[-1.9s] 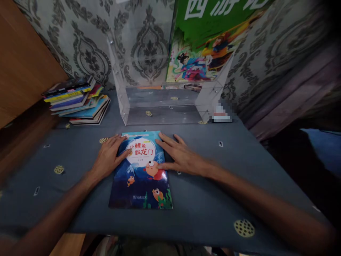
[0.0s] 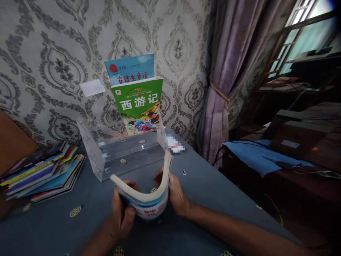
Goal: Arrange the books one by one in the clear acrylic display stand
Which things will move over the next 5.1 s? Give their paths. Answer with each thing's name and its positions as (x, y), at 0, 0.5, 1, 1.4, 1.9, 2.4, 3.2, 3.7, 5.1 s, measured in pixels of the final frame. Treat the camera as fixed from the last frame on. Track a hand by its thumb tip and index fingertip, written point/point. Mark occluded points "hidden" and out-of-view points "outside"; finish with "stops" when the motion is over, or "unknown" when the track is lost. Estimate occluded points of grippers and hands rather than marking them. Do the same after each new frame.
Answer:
blue picture book with red carp cover: (149, 206) (150, 217) (149, 215) (147, 213) (142, 200) (142, 197) (137, 186) (137, 185) (139, 92)
left hand: (132, 203)/(133, 185) (137, 213)/(135, 188) (138, 210)/(135, 189) (136, 211)/(133, 191) (135, 199)/(126, 173) (135, 197)/(123, 167) (131, 220)/(140, 194) (123, 222)/(135, 207) (125, 110)/(125, 102)
right hand: (169, 176)/(153, 182) (169, 179)/(152, 185) (167, 178)/(152, 183) (169, 177)/(151, 182) (164, 170)/(151, 177) (165, 169)/(151, 177) (154, 169)/(150, 178) (153, 176)/(149, 178) (154, 98)/(154, 101)

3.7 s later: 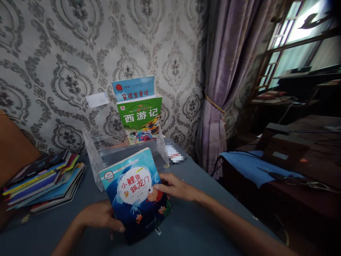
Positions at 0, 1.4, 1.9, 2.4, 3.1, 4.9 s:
blue picture book with red carp cover: (139, 196) (141, 109) (143, 114) (141, 113) (140, 122) (143, 121)
left hand: (125, 233)/(136, 218) (129, 124)/(129, 116) (130, 127)/(129, 123) (129, 128)/(126, 125) (129, 129)/(123, 127) unknown
right hand: (154, 186)/(150, 189) (155, 114)/(155, 115) (155, 117)/(156, 119) (155, 116)/(155, 118) (157, 122)/(154, 119) (137, 179)/(132, 181)

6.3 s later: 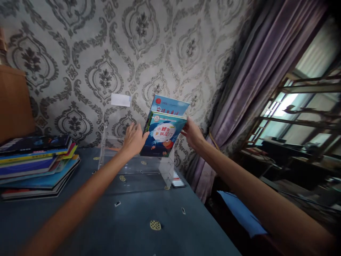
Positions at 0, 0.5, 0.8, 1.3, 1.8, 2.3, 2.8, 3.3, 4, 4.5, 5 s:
dark blue military magazine: (35, 144) (35, 144) (35, 144) (35, 144) (35, 144) (39, 144) (38, 148) (38, 208) outside (137, 255) (137, 247)
left hand: (146, 132)/(140, 126) (151, 130)/(147, 129) (151, 131)/(148, 129) (151, 131)/(148, 129) (71, 142)/(68, 131) (50, 147)/(40, 144) (39, 158)/(35, 154) (6, 245)/(35, 218) outside (119, 239)/(130, 224) (120, 239)/(134, 218)
right hand: (187, 115)/(180, 121) (183, 115)/(179, 121) (182, 117)/(181, 121) (181, 117)/(181, 121) (187, 153)/(185, 152) (148, 195)/(143, 196) (145, 203)/(139, 206) (145, 205)/(139, 209) (145, 209)/(139, 210) (131, 229)/(123, 214) (149, 217)/(144, 206)

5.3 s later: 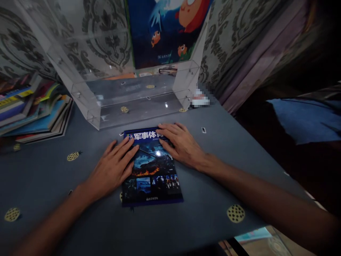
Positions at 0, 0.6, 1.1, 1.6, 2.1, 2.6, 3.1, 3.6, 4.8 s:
dark blue military magazine: (150, 164) (144, 167) (120, 171) (114, 176) (118, 172) (124, 179) (137, 168) (133, 168) (129, 188)
left hand: (131, 161)/(141, 146) (128, 159)/(136, 149) (152, 176)/(144, 153) (147, 172)/(141, 170) (150, 178)/(142, 167) (118, 161)/(115, 151) (155, 206)/(147, 171) (156, 203)/(154, 186) unknown
right hand: (161, 139)/(155, 133) (161, 140)/(153, 134) (156, 152)/(144, 148) (157, 153)/(143, 149) (155, 160)/(143, 156) (155, 158)/(146, 153) (153, 145)/(143, 139) (154, 155)/(145, 153) unknown

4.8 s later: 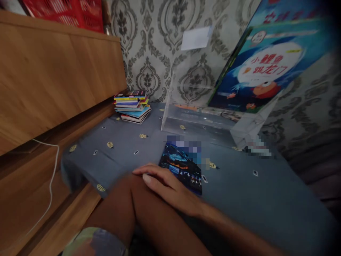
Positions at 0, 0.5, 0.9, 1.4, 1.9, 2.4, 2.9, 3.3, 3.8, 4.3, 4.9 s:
dark blue military magazine: (182, 164) (182, 164) (182, 164) (183, 161) (170, 154) (172, 149) (174, 148) (168, 153) (173, 155) (177, 155) (172, 156)
right hand: (146, 172)/(136, 174) (114, 204)/(113, 207) (164, 217)/(161, 216) (210, 161)/(204, 158) (201, 149)/(195, 145) (206, 150)/(199, 148) (207, 153)/(200, 149) (196, 159)/(189, 158) (192, 157)/(186, 151) (189, 167)/(180, 163) (190, 165)/(183, 159)

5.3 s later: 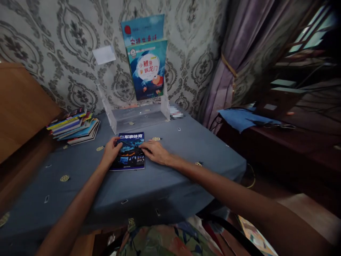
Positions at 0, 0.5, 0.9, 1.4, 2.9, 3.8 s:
dark blue military magazine: (129, 150) (128, 146) (123, 130) (133, 168) (126, 165) (125, 158)
left hand: (122, 143)/(121, 139) (117, 139)/(115, 139) (104, 135)/(107, 127) (115, 170)/(123, 168) (134, 182)/(136, 166) (134, 179)/(141, 169)
right hand: (143, 149)/(137, 149) (143, 149)/(141, 143) (143, 135)/(140, 135) (153, 169)/(141, 168) (149, 155)/(141, 153) (140, 163)/(133, 167)

